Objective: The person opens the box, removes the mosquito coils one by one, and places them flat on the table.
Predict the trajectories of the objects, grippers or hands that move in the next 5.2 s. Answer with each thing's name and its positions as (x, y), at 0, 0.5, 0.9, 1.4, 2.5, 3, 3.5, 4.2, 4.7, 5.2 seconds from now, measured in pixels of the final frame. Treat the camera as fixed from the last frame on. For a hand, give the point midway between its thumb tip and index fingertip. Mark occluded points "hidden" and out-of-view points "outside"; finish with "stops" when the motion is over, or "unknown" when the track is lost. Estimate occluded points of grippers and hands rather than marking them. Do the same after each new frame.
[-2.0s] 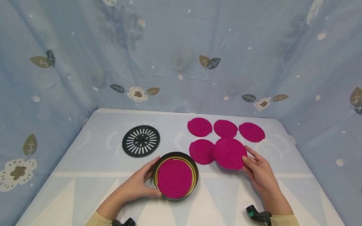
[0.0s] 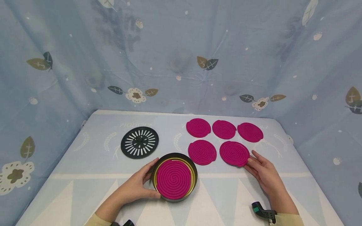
right hand: (249, 155) (253, 156) (252, 157) (254, 156) (210, 151) (187, 155) (175, 162) (172, 163) (176, 159) (177, 157)

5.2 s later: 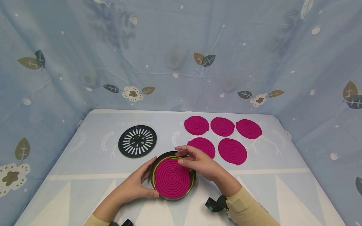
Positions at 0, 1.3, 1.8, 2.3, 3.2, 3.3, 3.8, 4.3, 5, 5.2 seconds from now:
magenta spiral mosquito coil: (172, 178) (174, 179) (176, 171) (187, 161) (224, 151) (226, 151) (242, 150) (253, 150) (263, 150) (265, 151)
right hand: (175, 156) (179, 166) (184, 159) (198, 152) (236, 147) (239, 147) (255, 148) (266, 150) (277, 152) (278, 153)

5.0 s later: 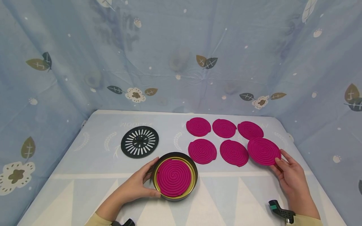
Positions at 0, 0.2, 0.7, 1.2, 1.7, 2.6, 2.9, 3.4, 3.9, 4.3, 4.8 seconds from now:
right hand: (278, 154) (280, 154) (279, 156) (279, 156) (282, 157) (289, 158) (290, 159) (290, 157) (267, 146) (239, 140) (206, 146)

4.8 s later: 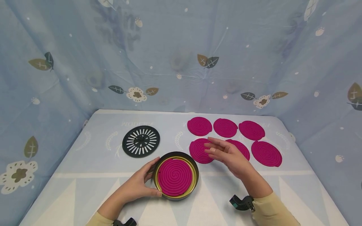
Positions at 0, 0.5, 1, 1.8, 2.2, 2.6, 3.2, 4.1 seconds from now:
right hand: (207, 146) (185, 154) (174, 157) (171, 158) (171, 159) (171, 157) (174, 154) (180, 167)

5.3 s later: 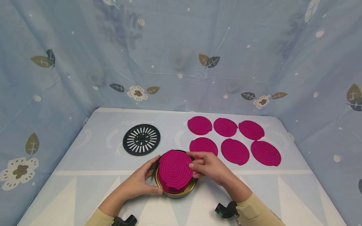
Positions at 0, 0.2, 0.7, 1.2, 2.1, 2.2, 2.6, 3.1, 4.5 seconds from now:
magenta spiral mosquito coil: (176, 169) (179, 168) (186, 166) (194, 165) (211, 167) (212, 167) (218, 168) (221, 174) (216, 185)
right hand: (186, 161) (189, 159) (196, 158) (204, 159) (223, 163) (224, 163) (229, 164) (231, 169) (226, 178)

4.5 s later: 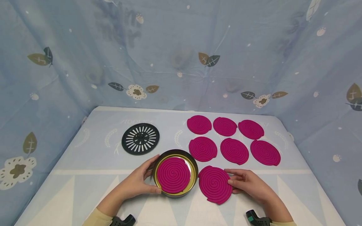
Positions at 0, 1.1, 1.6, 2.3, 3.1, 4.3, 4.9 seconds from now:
right hand: (226, 177) (232, 179) (231, 178) (234, 171) (225, 158) (190, 156) (178, 161)

